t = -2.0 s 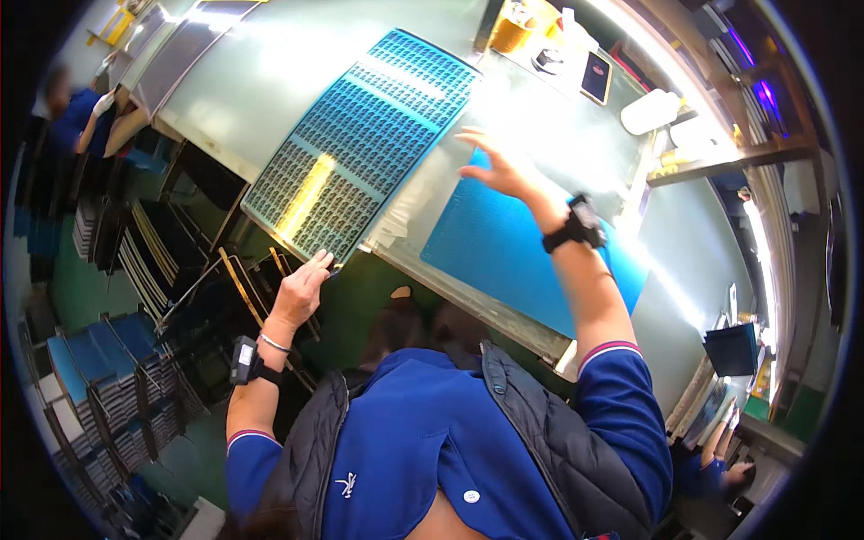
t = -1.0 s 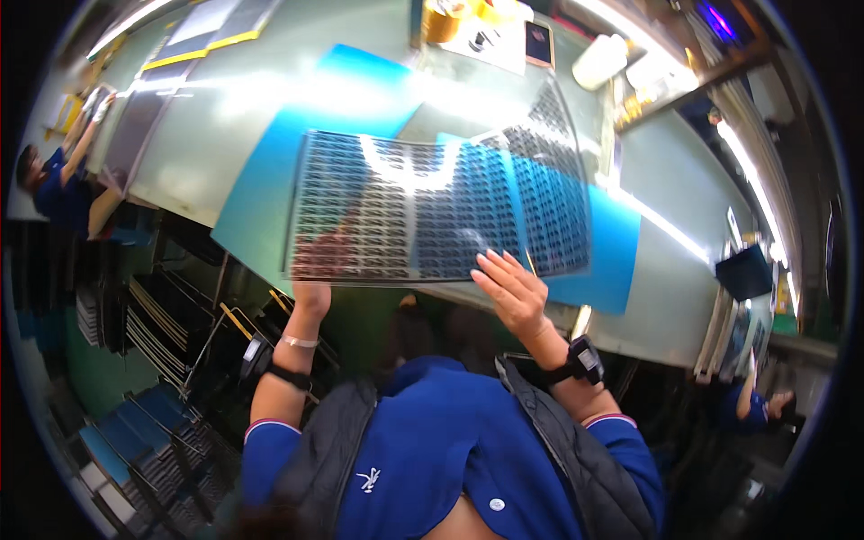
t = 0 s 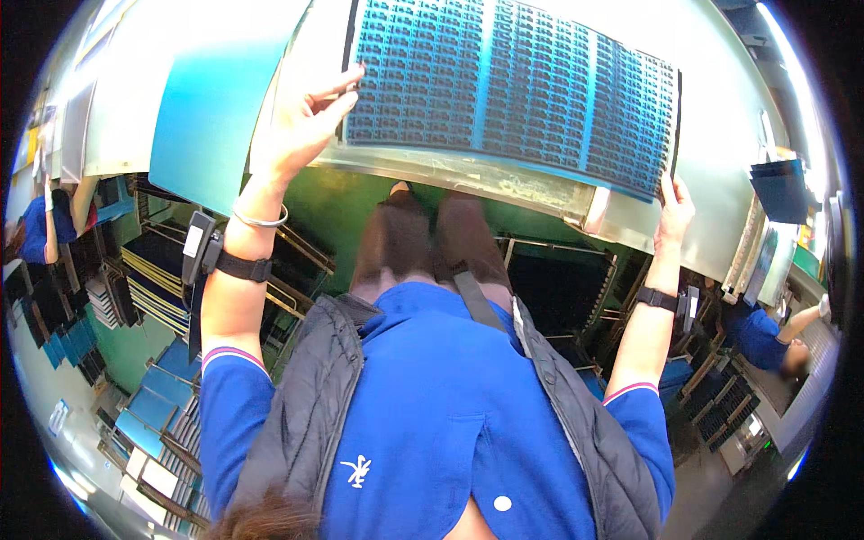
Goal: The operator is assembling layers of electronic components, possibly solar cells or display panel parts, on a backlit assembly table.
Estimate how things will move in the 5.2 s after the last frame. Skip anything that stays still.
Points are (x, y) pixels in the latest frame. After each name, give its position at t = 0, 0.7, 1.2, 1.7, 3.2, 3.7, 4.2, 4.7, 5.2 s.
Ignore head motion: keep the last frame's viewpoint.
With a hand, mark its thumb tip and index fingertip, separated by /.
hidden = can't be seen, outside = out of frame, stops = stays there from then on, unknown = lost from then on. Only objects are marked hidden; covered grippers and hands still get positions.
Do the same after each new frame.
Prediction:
transparent film with black circuit pattern: (520, 92) (527, 90) (529, 88) (530, 92) (525, 94) (522, 100) (533, 105) (532, 106) (573, 124)
left hand: (356, 101)/(360, 76) (359, 134)/(370, 92) (356, 136)/(374, 83) (343, 142)/(367, 87) (398, 22)/(390, 3) (403, 15)/outside (394, 50)/(370, 15) (388, 118)/(350, 64) (366, 155)/(366, 155)
right hand: (664, 176)/(665, 167) (666, 185)/(666, 178) (666, 185)/(666, 178) (662, 118)/(656, 109) (637, 92)/(657, 80) (631, 202)/(661, 162) (589, 184)/(607, 144) (659, 130)/(677, 114) (696, 244)/(704, 237)

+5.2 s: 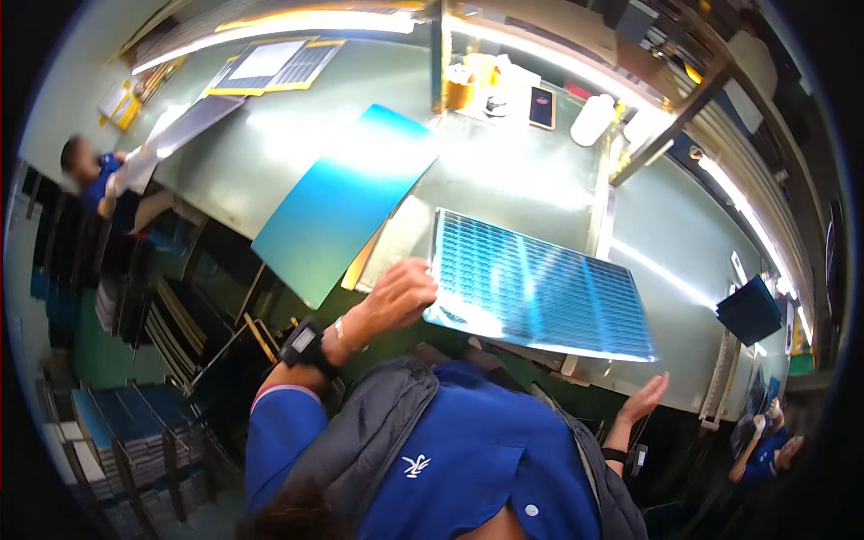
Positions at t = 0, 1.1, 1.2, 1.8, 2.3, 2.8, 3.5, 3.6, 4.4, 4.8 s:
transparent film with black circuit pattern: (540, 290) (360, 239) (374, 242) (362, 236) (360, 231) (522, 226) (459, 207) stops
blue rectangular panel: (344, 200) (365, 236) (379, 239) (373, 231) (385, 233) (625, 387) (570, 454) (569, 453) (558, 450) (559, 441)
left hand: (431, 295)/(434, 294) (291, 308)/(279, 299) (324, 312)/(288, 290) (375, 356)/(377, 346) (387, 292)/(383, 293) (406, 237)/(409, 238) (390, 225)/(395, 221) stops
right hand: (658, 377)/(666, 372) (392, 294)/(384, 288) (395, 300)/(389, 297) (394, 294)/(387, 294) (404, 280)/(404, 276) (596, 454)/(607, 440) (539, 451)/(547, 458) (538, 451)/(547, 457) (525, 444)/(532, 451) (528, 438)/(536, 445)

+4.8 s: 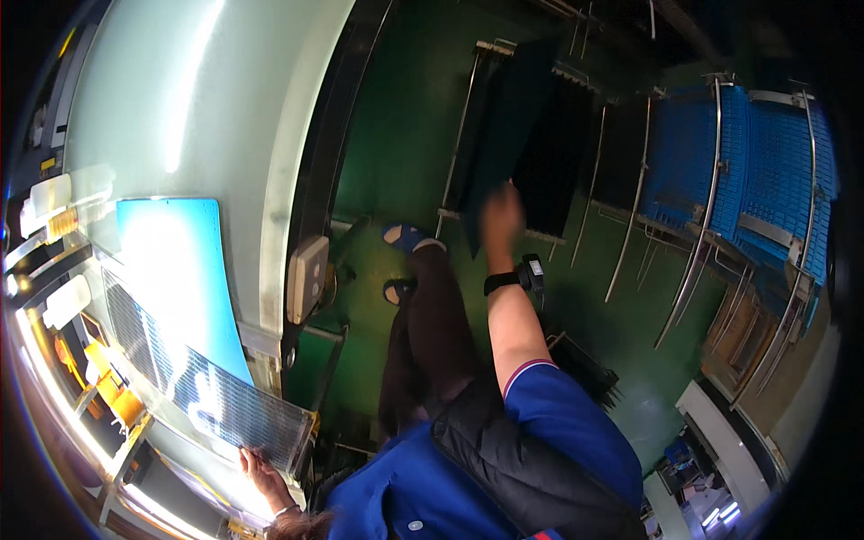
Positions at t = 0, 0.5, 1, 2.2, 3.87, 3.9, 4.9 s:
transparent film with black circuit pattern: (200, 381) (199, 380) (178, 405) (208, 338) (214, 344) (215, 343) (208, 350)
blue rectangular panel: (506, 135) (493, 123) hidden hidden hidden hidden hidden
left hand: (246, 452)/(242, 445) (246, 451)/(242, 444) (216, 498)/(207, 493) (284, 451)/(262, 445) (307, 452)/(282, 443) (307, 452)/(282, 443) (286, 444)/(259, 436)
right hand: (495, 193)/(510, 176) (493, 169)/(504, 149) (479, 174)/(490, 167) (190, 120)/(188, 109) (148, 179)/(147, 165) (149, 179)/(148, 164) (149, 191)/(134, 174)

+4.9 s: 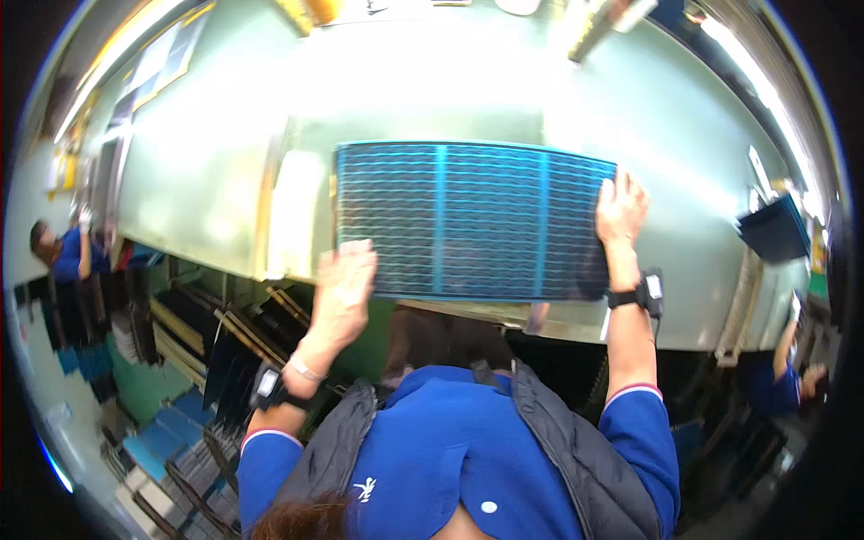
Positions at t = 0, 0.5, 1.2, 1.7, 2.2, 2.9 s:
transparent film with black circuit pattern: (483, 223) (482, 222) (482, 223) (497, 221) (463, 272) hidden
blue rectangular panel: (483, 223) (483, 223) (483, 223) (483, 223) (460, 261) hidden
left hand: (364, 286)/(371, 257) (356, 180)/(335, 151) (363, 180)/(342, 146) (366, 248)/(329, 210) (299, 276)/(311, 260) (253, 267)/(238, 248)
right hand: (608, 183)/(622, 167) (589, 231)/(621, 187) (556, 250)/(567, 207) (608, 263)/(638, 236) (571, 322)/(564, 310) unknown

